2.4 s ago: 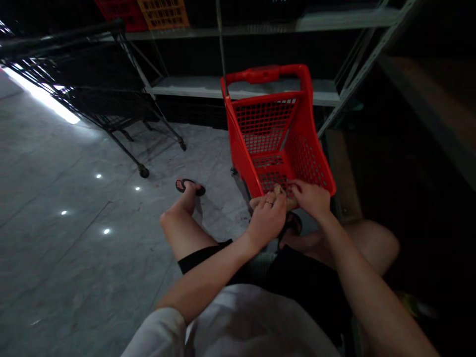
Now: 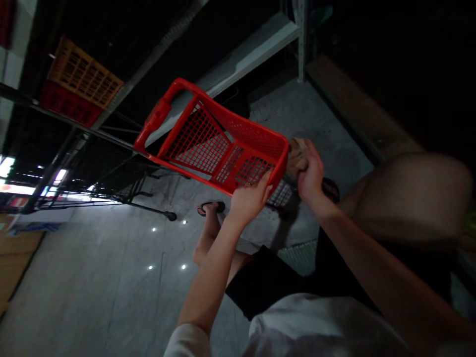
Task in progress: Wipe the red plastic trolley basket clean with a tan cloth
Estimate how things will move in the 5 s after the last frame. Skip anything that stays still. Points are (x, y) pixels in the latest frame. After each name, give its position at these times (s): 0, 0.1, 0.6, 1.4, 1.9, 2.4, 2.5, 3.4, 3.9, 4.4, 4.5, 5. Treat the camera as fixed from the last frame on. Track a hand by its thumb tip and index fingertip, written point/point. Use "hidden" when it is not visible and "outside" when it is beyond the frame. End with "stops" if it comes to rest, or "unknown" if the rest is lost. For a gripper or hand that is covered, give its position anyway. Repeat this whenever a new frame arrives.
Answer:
red plastic shopping trolley: (219, 146) (219, 144) (216, 139) (207, 144) (207, 146) (206, 146) (207, 146) (203, 151) (198, 156) stops
tan cloth: (297, 159) (290, 163) (269, 180) (267, 173) (267, 181) (270, 159) (273, 160) (272, 175) (277, 147) (263, 200) (267, 192) (270, 177)
left hand: (269, 188)/(268, 169) (269, 185)/(267, 170) (264, 174)/(262, 165) (256, 166)/(253, 160) (256, 168)/(252, 161) (257, 171)/(254, 162) (257, 172)/(254, 164) (243, 196)/(239, 195) (245, 197)/(242, 200) (246, 193)/(241, 198) (246, 193)/(242, 198) (241, 189)/(242, 199)
right hand: (297, 157)/(298, 136) (285, 162)/(292, 141) (269, 180)/(269, 163) (258, 182)/(261, 174) (264, 179)/(265, 175) (268, 160)/(267, 153) (269, 161)/(268, 157) (266, 179)/(270, 172) (272, 147)/(275, 145) (262, 200)/(264, 195) (266, 190)/(268, 186) (269, 183)/(267, 176)

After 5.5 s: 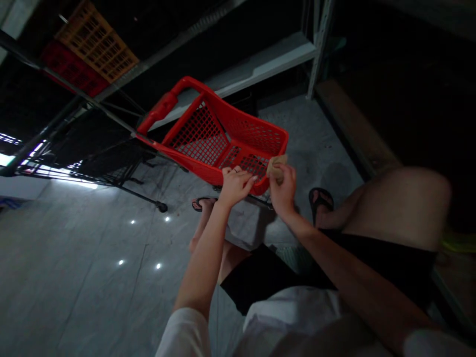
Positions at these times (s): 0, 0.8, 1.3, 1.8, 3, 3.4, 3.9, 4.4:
red plastic shopping trolley: (217, 137) (217, 149) (224, 146) (235, 128) (259, 134) (261, 129) (250, 133) (244, 130)
tan cloth: (277, 168) (275, 162) (260, 189) (270, 146) (293, 146) (292, 144) (277, 165) (276, 146)
left hand: (255, 177)/(250, 186) (233, 192)/(231, 201) (250, 201)/(245, 202) (256, 188)/(253, 190) (247, 209)/(243, 222) (254, 203)/(249, 216) (243, 206)/(240, 218) (244, 195)/(241, 208)
right hand: (269, 176)/(269, 169) (273, 171)/(268, 170) (265, 198)/(255, 195) (273, 151)/(267, 155) (296, 148)/(296, 140) (283, 155)/(277, 150) (278, 169)/(276, 164) (269, 153)/(271, 147)

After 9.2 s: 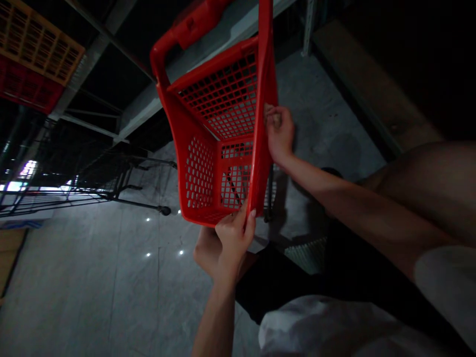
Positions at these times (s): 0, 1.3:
red plastic shopping trolley: (223, 129) (237, 120)
tan cloth: (272, 115) (279, 167)
right hand: (268, 113)/(267, 117) (273, 176)/(273, 173)

